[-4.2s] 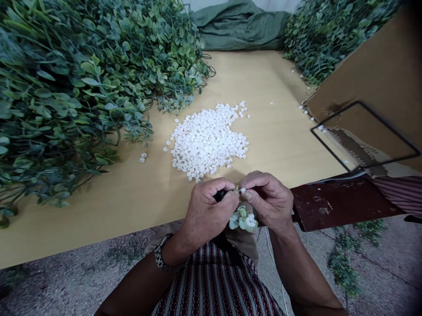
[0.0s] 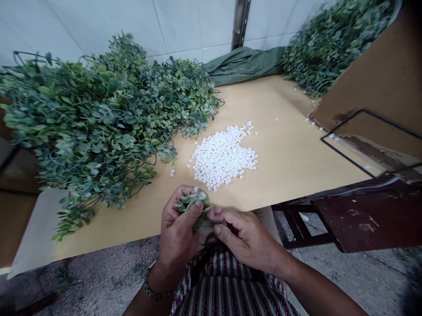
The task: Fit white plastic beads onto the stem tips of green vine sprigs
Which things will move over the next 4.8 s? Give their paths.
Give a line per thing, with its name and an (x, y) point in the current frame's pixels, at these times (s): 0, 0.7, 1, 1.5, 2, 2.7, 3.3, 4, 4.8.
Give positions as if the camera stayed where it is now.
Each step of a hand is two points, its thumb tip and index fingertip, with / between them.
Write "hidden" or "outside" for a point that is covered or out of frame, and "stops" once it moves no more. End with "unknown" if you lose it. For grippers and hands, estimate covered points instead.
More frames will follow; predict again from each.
green vine sprigs: (193, 205) (214, 196) (225, 202) (235, 206) (236, 206) (237, 207) (236, 207) (242, 210) (242, 206)
white plastic bead: hidden (242, 177) (247, 192) (251, 198) (251, 199) (253, 200) (250, 201) (253, 201) (256, 200)
left hand: (207, 201)/(198, 200) (228, 192)/(223, 191) (239, 198)/(241, 200) (248, 201)/(248, 214) (246, 203)/(248, 216) (247, 205)/(247, 220) (247, 204)/(251, 215) (242, 209)/(240, 212) (242, 200)/(244, 207)
right hand: (218, 225)/(211, 233) (247, 177)/(243, 182) (248, 192)/(249, 196) (254, 199)/(254, 202) (254, 199)/(254, 202) (256, 204)/(252, 206) (253, 206)/(249, 207) (252, 203)/(249, 204) (258, 165)/(254, 169)

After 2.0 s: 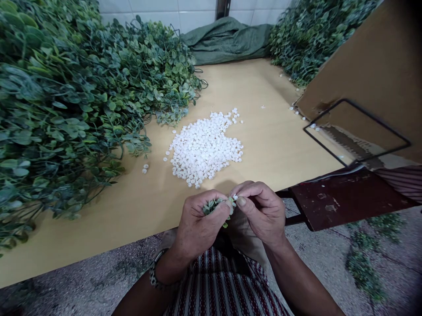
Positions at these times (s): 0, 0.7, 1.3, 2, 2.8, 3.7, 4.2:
green vine sprigs: (218, 207) (220, 208) (219, 207) (226, 211) (225, 204) (225, 209) (226, 209)
white plastic bead: hidden hidden hidden hidden (238, 157) (235, 196) (235, 196)
left hand: (230, 202)/(232, 218) (230, 205)/(231, 222) (231, 203)/(235, 216) (225, 209)/(224, 212) (226, 199)/(228, 206) (233, 202)/(236, 208) (232, 201)/(237, 207)
right hand: (238, 197)/(238, 201) (240, 202)/(236, 205) (237, 204)/(233, 207) (237, 203)/(233, 205) (242, 158)/(239, 162) (240, 196)/(237, 201) (236, 196)/(239, 200)

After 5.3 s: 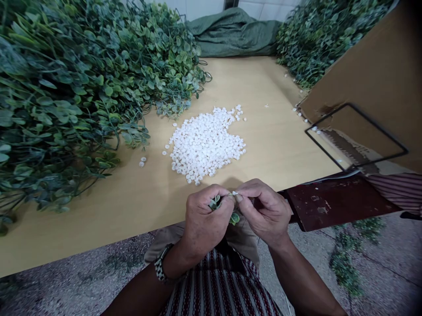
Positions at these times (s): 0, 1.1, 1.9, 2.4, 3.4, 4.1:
white plastic bead: hidden hidden (244, 145) (250, 149) (234, 188) (234, 187)
left hand: (228, 198)/(234, 209) (230, 206)/(231, 208) (227, 192)/(227, 199) (224, 194)/(226, 200) (224, 195)/(225, 205) (223, 194)/(225, 205)
right hand: (237, 196)/(236, 199) (241, 201)/(237, 197) (250, 149)/(244, 150) (253, 149)/(251, 157) (236, 186)/(237, 194) (237, 186)/(237, 193)

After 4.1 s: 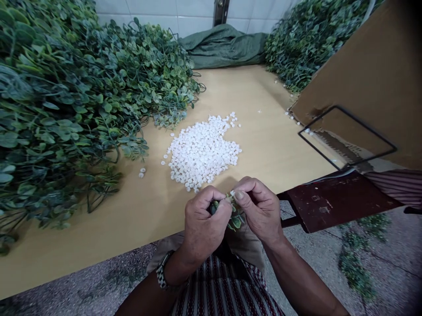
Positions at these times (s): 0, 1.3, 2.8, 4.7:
green vine sprigs: (230, 212) (225, 210) (222, 210) hidden
left hand: (222, 200)/(225, 211) (224, 200)/(231, 209) (221, 201)/(230, 206) (172, 261)/(188, 250)
right hand: (235, 192)/(236, 199) (234, 196)/(232, 200) (232, 201)/(226, 203) (137, 132)/(146, 137)

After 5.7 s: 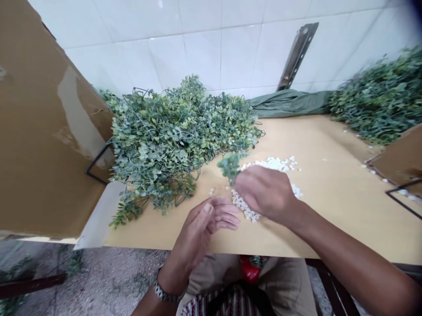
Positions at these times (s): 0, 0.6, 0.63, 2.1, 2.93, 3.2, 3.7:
green vine sprig: (229, 168) (248, 231) (248, 231) (252, 220) (279, 239) (283, 241) (290, 242)
white plastic bead: hidden hidden hidden hidden (310, 227) (318, 229) (315, 241)
pile of white plastic beads: (264, 184) (264, 184) (264, 184) (264, 188) (270, 191) stops
left hand: (214, 203)/(231, 203) (263, 235)/(259, 228) (263, 234)/(259, 229) (263, 217)/(259, 217) (293, 236)/(286, 240) (301, 243)/(288, 241) (313, 247)/(304, 243)
right hand: (237, 183)/(233, 187) (253, 273)/(251, 270) (254, 275)/(251, 271) (280, 179)/(264, 170) (320, 232)/(307, 229) (321, 230)/(318, 231) (319, 242)/(317, 247)

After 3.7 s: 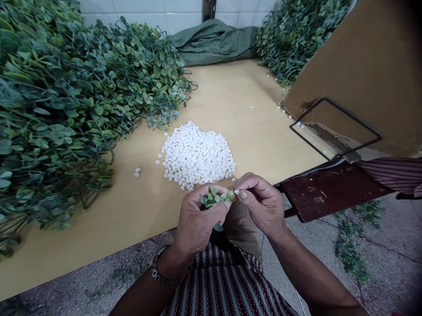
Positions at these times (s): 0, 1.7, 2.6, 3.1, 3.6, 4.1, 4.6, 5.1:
white plastic bead: (237, 191) (233, 196) (236, 197) (239, 200) (236, 199) (235, 198) (232, 197) (232, 198)
left hand: (233, 199)/(228, 198) (238, 199)/(227, 199) (231, 199)/(230, 204) (231, 202)/(233, 209) (227, 204)/(231, 209) (227, 202)/(231, 208) stops
right hand: (239, 191)/(238, 196) (239, 203)/(233, 203) (238, 199)/(238, 202) (240, 202)/(242, 205) (238, 202)/(239, 206) (237, 201)/(237, 205) (235, 203)/(231, 202) (236, 205)/(233, 201)

